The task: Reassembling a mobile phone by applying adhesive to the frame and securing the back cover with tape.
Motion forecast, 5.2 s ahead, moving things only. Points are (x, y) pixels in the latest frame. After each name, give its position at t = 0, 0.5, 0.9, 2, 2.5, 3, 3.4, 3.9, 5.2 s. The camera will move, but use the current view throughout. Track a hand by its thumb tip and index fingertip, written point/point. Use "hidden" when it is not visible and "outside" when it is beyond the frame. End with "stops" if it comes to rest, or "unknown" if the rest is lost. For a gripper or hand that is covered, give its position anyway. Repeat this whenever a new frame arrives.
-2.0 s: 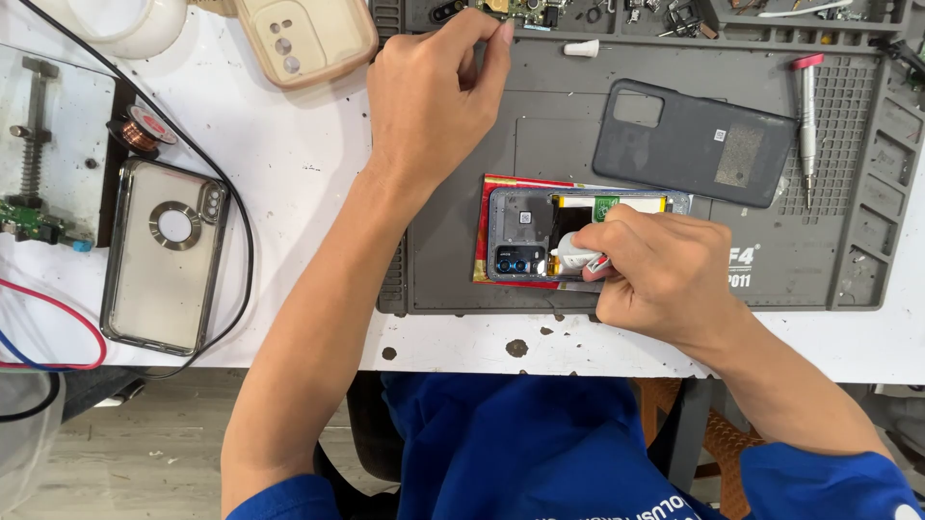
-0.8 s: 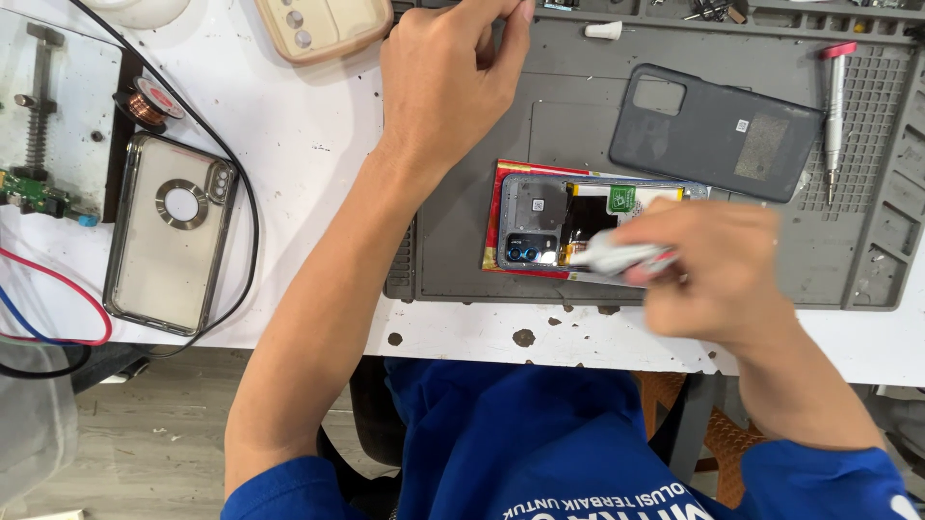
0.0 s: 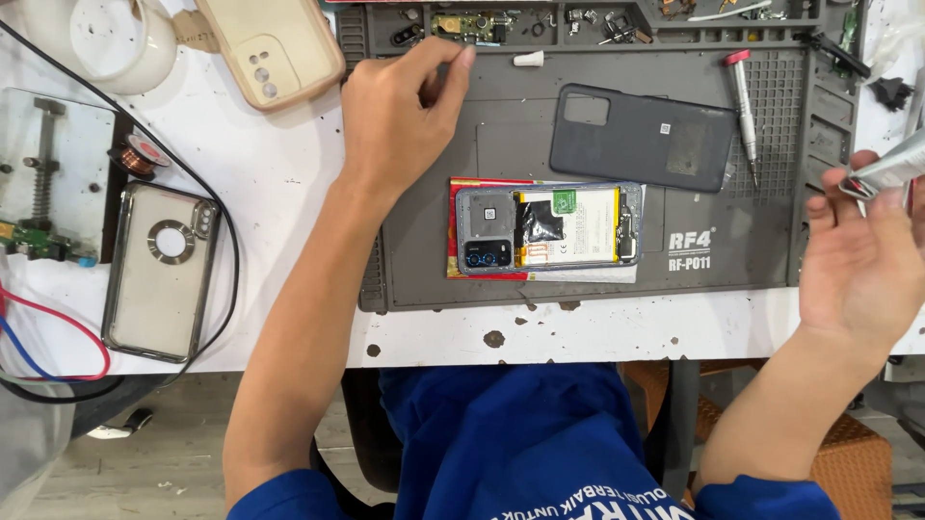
glue tube: (889, 168) outside outside outside stops
phone back cover, shiny blue outside and dark inside: (642, 137) (642, 137) (642, 137) (642, 137) (642, 137) (642, 137) (651, 138) (606, 99) (566, 84)
left hand: (460, 55)/(454, 81) (468, 46)/(435, 103) (468, 44)/(437, 103) (464, 36)/(452, 97) (469, 31)/(453, 93) (465, 38)/(443, 106) (477, 45)/(452, 99) (524, 73)/(513, 14) (458, 20)/(457, 47)
right hand: (882, 190)/(905, 181) outside (924, 156)/outside unknown

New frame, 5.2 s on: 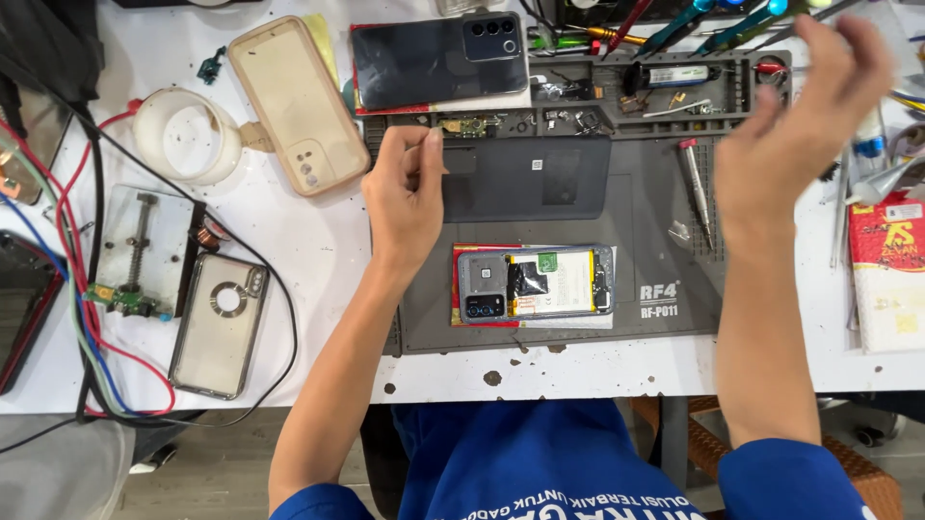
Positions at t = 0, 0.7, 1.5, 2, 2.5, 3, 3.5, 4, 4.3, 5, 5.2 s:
phone back cover, shiny blue outside and dark inside: (520, 179) (522, 185) (485, 191) (499, 205) (496, 207) (493, 209) (481, 198) (471, 187) (484, 188) (569, 228) (556, 269)
left hand: (433, 140)/(434, 156) (436, 144)/(439, 158) (428, 188)/(442, 143) (512, 198)/(516, 196) (502, 201)/(510, 192) (508, 200)/(514, 190) (489, 187)/(483, 211) (475, 173)/(467, 207) (484, 177)/(457, 219) (470, 276)/(495, 186) (493, 328)/(508, 215)
right hand: (781, 89)/(798, 26) (658, 137)/(645, 115) (569, 173)/(561, 171) (544, 179)/(538, 179) (547, 180)/(533, 183) (545, 179)/(536, 184) (613, 144)/(601, 168) (732, 96)/(715, 75) (683, 125)/(654, 138) (626, 285)/(601, 195) (600, 305)/(593, 244)

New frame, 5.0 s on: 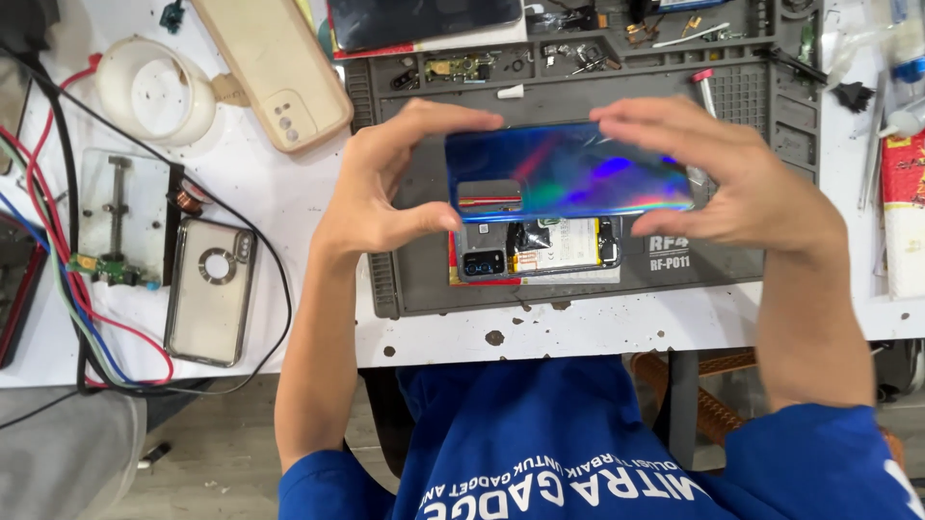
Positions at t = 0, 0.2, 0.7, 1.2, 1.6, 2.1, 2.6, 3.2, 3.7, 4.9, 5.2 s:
phone back cover, shiny blue outside and dark inside: (568, 170) (556, 219) (538, 240) (536, 237) (534, 237) (528, 238) (531, 237) (534, 237) (535, 239) (529, 235) (527, 236)
smartphone body with blue frame: (538, 243) (538, 243) (538, 243) (527, 233) (525, 231) (514, 232) (516, 230) (532, 228) (534, 231) (519, 226) (515, 230)
left hand: (459, 225)/(485, 126) (489, 283)/(502, 160) (480, 279)/(469, 199) (491, 292)/(476, 202) (487, 273)/(480, 214) (487, 275)/(480, 247) (490, 275)/(481, 247) (512, 269)/(494, 242) (498, 271)/(502, 239) (502, 273)/(491, 232) (499, 275)/(475, 248)
right hand: (632, 233)/(604, 133) (606, 258)/(596, 191) (570, 281)/(560, 234) (571, 273)/(560, 228) (561, 274)/(556, 235) (527, 277)/(492, 262) (539, 269)/(531, 263) (522, 268)/(521, 242) (531, 268)/(524, 215) (521, 255)/(518, 188) (512, 250)/(511, 207)

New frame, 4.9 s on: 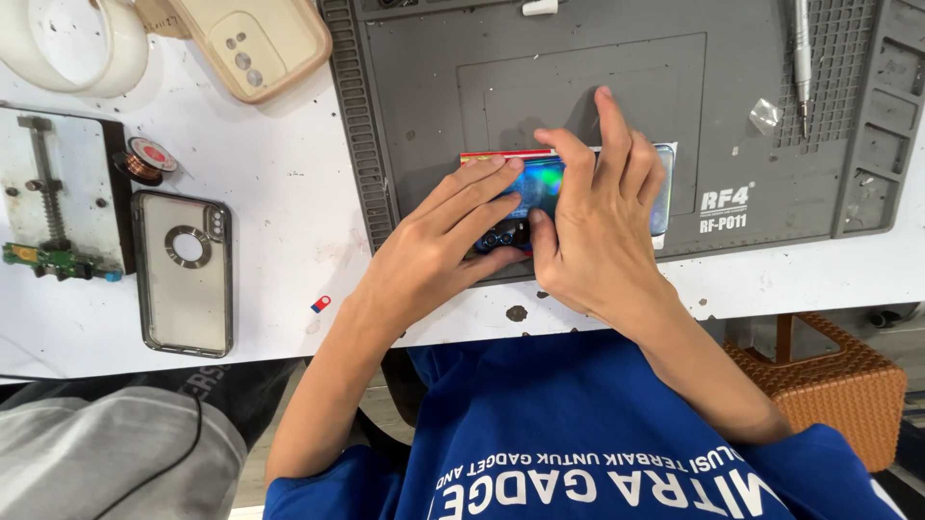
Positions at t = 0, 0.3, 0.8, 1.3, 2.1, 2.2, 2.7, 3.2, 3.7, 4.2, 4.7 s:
phone back cover, shiny blue outside and dark inside: (561, 199) (560, 201) (560, 206) (562, 209) (566, 203) (564, 202) (561, 203) (565, 206) (563, 201) (575, 201) (581, 200)
smartphone body with blue frame: (561, 201) (560, 203) (560, 207) (562, 211) (566, 204) (564, 204) (561, 205) (565, 207) (563, 203) (575, 203) (581, 202)
left hand: (528, 247)/(516, 199) (526, 250)/(496, 220) (525, 254)/(482, 221) (526, 253)/(476, 231) (462, 233)/(474, 206) (462, 223)/(474, 209) (475, 264)/(474, 248) (477, 210)/(479, 201) (544, 228)/(520, 164) (524, 248)/(517, 162) (597, 237)/(595, 157)
right hand: (547, 219)/(547, 138) (540, 217)/(539, 165) (522, 214)/(500, 31) (469, 217)/(467, 13) (538, 198)/(569, 128) (534, 199)/(562, 133) (537, 199)/(553, 143) (533, 210)/(548, 142) (526, 237)/(541, 159) (587, 240)/(600, 154) (619, 238)/(645, 147)

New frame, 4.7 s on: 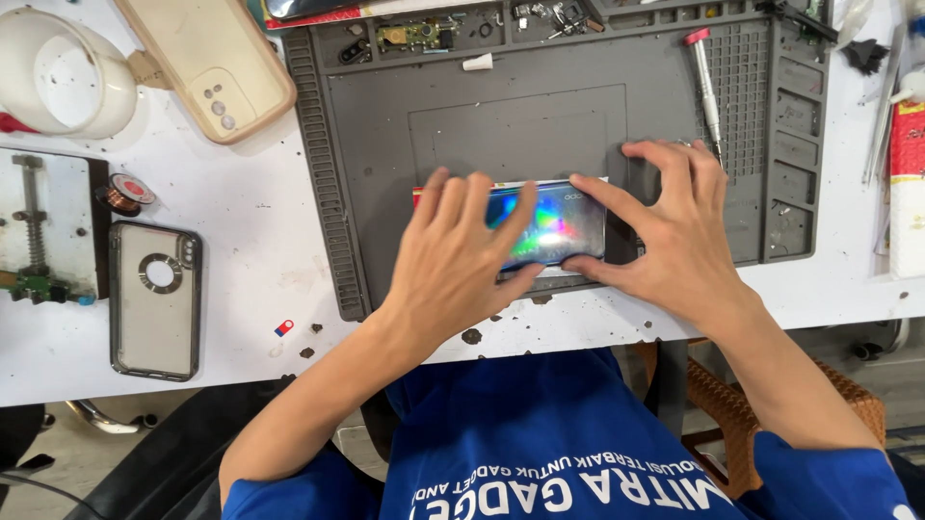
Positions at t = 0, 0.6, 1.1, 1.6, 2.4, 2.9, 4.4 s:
phone back cover, shiny blue outside and dark inside: (523, 227) (527, 224) (531, 225) (513, 225) (514, 226) (514, 232) (498, 221)
smartphone body with blue frame: (523, 228) (527, 225) (531, 226) (513, 227) (514, 227) (514, 234) (498, 221)
left hand: (541, 260)/(530, 187) (555, 260)/(537, 181) (549, 263)/(551, 179) (549, 274)/(550, 267) (533, 265)/(546, 210) (535, 282)/(514, 222) (487, 209)/(426, 174)
right hand: (561, 262)/(576, 179) (588, 254)/(601, 205) (563, 233)/(595, 174) (556, 250)/(587, 177) (555, 257)/(590, 173) (529, 283)/(521, 212) (546, 210)/(528, 260)

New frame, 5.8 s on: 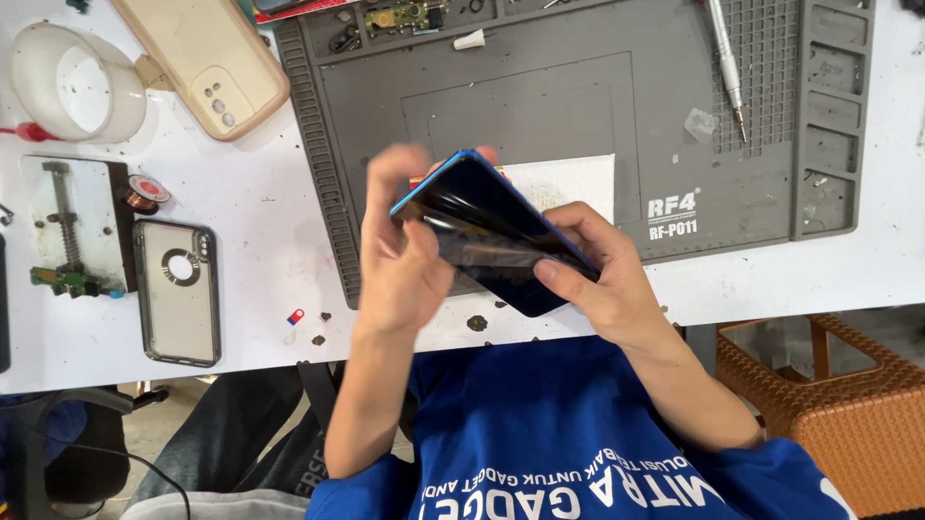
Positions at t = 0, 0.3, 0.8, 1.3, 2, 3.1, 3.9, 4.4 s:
phone back cover, shiny blue outside and dark inside: (496, 234) (495, 220) (475, 225) (468, 251) (469, 274) (471, 284) stops
smartphone body with blue frame: (496, 234) (495, 220) (475, 225) (468, 251) (469, 274) (471, 284) stops
left hand: (419, 229)/(424, 165) (519, 243)/(462, 193) (486, 238)/(442, 186) (492, 270)/(432, 219) (499, 292)/(433, 221) (500, 300)/(460, 238) stops
right hand: (539, 261)/(533, 232) (534, 257)/(536, 223) (574, 316)/(527, 257) (552, 292)/(538, 288) (525, 269)/(555, 308) (520, 279)/(505, 256) (525, 265)/(500, 281) (526, 271)/(497, 270)

